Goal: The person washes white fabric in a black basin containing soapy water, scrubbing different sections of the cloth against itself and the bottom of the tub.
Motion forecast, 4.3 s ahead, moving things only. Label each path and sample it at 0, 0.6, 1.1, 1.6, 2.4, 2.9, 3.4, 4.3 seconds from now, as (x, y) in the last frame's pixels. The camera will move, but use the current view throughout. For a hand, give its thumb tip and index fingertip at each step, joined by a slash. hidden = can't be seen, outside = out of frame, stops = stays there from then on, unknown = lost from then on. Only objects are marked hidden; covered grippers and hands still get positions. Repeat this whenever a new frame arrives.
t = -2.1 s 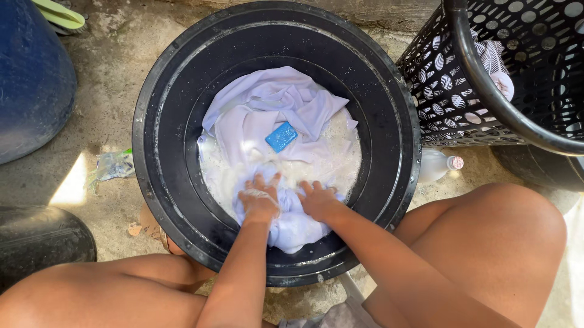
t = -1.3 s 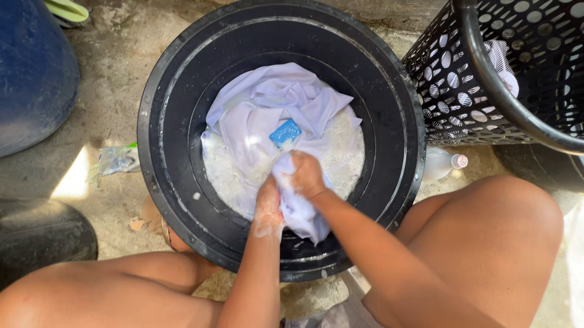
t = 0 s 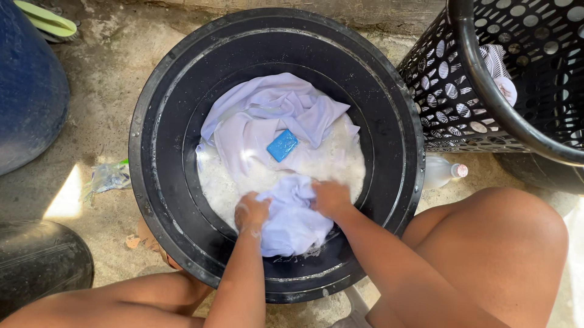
wet lavender-white garment: (290, 217) (291, 212) (291, 215) (286, 201) (276, 210) (282, 198) (292, 197) (287, 210)
left hand: (271, 200)/(257, 194) (277, 179)/(278, 173) (290, 214)/(264, 173) (271, 180)/(277, 174) (291, 210)/(281, 165) (261, 178)/(273, 175) (257, 181)/(250, 178) (257, 177)/(271, 186)
right hand: (311, 207)/(316, 190) (271, 174)/(278, 174) (312, 218)/(312, 200) (248, 226)/(255, 218) (299, 234)/(298, 204) (259, 217)/(258, 209) (314, 160)/(327, 150) (252, 231)/(256, 219)

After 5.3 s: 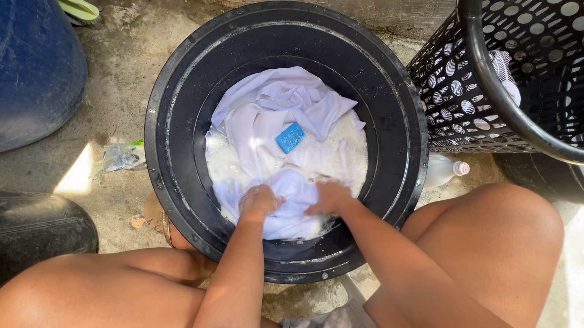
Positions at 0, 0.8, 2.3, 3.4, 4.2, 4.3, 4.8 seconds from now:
wet lavender-white garment: (281, 206) (303, 197) (269, 157) (265, 156) (271, 158) (270, 155) (267, 166)
left hand: (283, 200)/(272, 182) (274, 172)/(286, 170) (256, 177)/(273, 171) (286, 185)/(283, 188) (281, 160)/(288, 155) (288, 161)/(286, 152) (241, 167)/(225, 161)
right hand: (308, 214)/(322, 186) (275, 170)/(287, 174) (255, 231)/(250, 220) (296, 191)/(304, 186) (321, 164)/(337, 162) (320, 173)/(346, 147) (310, 190)/(311, 180)

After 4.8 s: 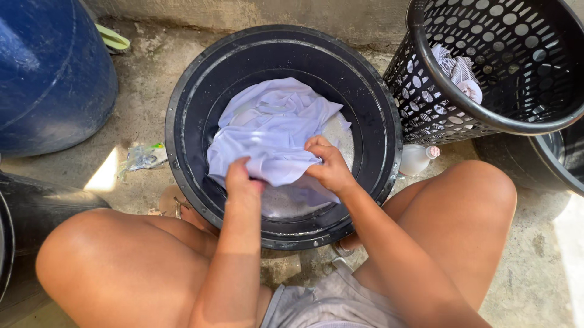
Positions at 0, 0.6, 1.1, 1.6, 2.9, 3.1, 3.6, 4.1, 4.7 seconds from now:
wet lavender-white garment: (266, 153) (272, 154) (272, 150) (290, 167) (273, 162) (275, 163) (271, 155) (271, 162) (266, 152)
left hand: (245, 156)/(233, 153) (276, 156)/(282, 157) (252, 149)/(254, 142) (242, 163)/(235, 155) (278, 171)/(268, 169) (264, 157)/(265, 157) (277, 162)/(288, 158) (285, 178)/(254, 157) (262, 160)/(270, 160)
right hand: (301, 169)/(302, 161) (311, 153)/(319, 156) (300, 164)/(297, 170) (357, 137)/(351, 140) (317, 185)/(330, 157) (312, 169)/(309, 162) (281, 153)/(286, 158) (310, 194)/(313, 170) (271, 201)/(272, 190)

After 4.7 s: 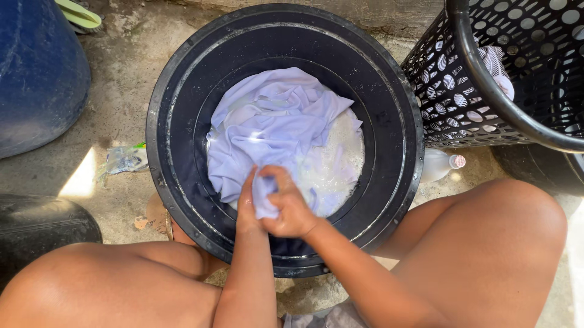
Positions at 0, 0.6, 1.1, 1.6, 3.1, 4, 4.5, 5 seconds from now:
wet lavender-white garment: (259, 160) (268, 172) (267, 167) (263, 169) (276, 167) (285, 176) (293, 185) (295, 208)
left hand: (254, 168)/(263, 166) (260, 164)/(271, 162) (291, 160)/(286, 162) (284, 206)/(279, 185) (294, 170)/(300, 172) (288, 174)/(298, 182) (334, 233)/(314, 234) (268, 195)/(268, 188)
right hand: (267, 221)/(268, 209) (310, 177)/(298, 163) (315, 144)/(327, 151) (306, 211)/(310, 197) (301, 155)/(312, 169) (282, 181)/(289, 184) (295, 202)/(297, 187) (286, 237)/(272, 229)

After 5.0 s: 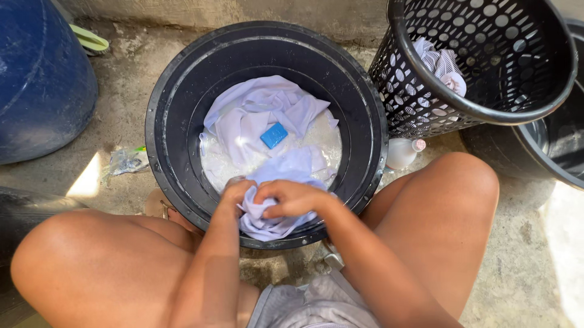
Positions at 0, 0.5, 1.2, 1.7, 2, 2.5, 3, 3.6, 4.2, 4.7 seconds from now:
wet lavender-white garment: (281, 193) (285, 189) (277, 189) (285, 182) (283, 181) (278, 188) (277, 195) (275, 180) (259, 171) (275, 171)
left hand: (258, 185)/(259, 180) (256, 200)/(250, 196) (252, 166)/(240, 157) (259, 156)/(272, 150) (256, 153)/(255, 153) (272, 201)/(248, 184) (262, 183)/(259, 175) (259, 164)/(266, 159) (198, 146)/(208, 138) (271, 161)/(282, 157)
right hand: (270, 214)/(257, 207) (304, 168)/(303, 139) (291, 179)/(298, 167) (247, 175)/(252, 171) (299, 147)/(311, 153) (291, 205)/(282, 176) (299, 202)/(303, 198) (241, 204)/(243, 192) (302, 195)/(304, 176) (241, 210)/(263, 198)

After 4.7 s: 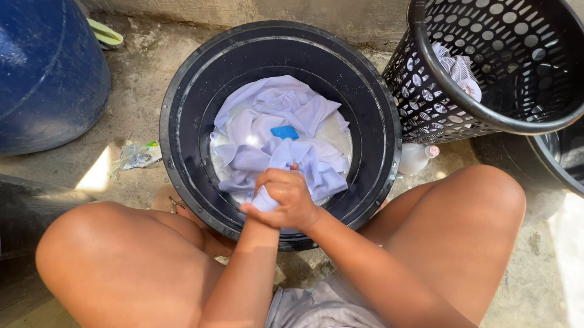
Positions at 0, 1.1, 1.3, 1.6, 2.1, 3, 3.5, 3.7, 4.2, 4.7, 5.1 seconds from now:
wet lavender-white garment: (281, 173) (275, 173) (280, 176) (276, 173) (290, 170) (282, 175) (298, 177) (297, 188) (284, 195) (299, 193) (302, 193)
left hand: (276, 163)/(287, 159) (272, 161)/(281, 157) (277, 163)/(290, 166) (269, 154)/(283, 152) (261, 165)/(273, 164) (239, 153)/(251, 150) (293, 168)/(303, 172) (300, 184)/(301, 183) (256, 156)/(261, 155) (272, 160)/(286, 160) (283, 165)/(297, 167)
right hand: (250, 211)/(271, 199) (266, 162)/(276, 174) (271, 181)/(281, 191) (307, 163)/(303, 151) (259, 214)/(270, 213) (307, 180)/(297, 171) (295, 159)/(300, 160) (304, 189)/(310, 146) (287, 187)/(289, 176) (314, 153)/(314, 146) (286, 158)/(298, 164)

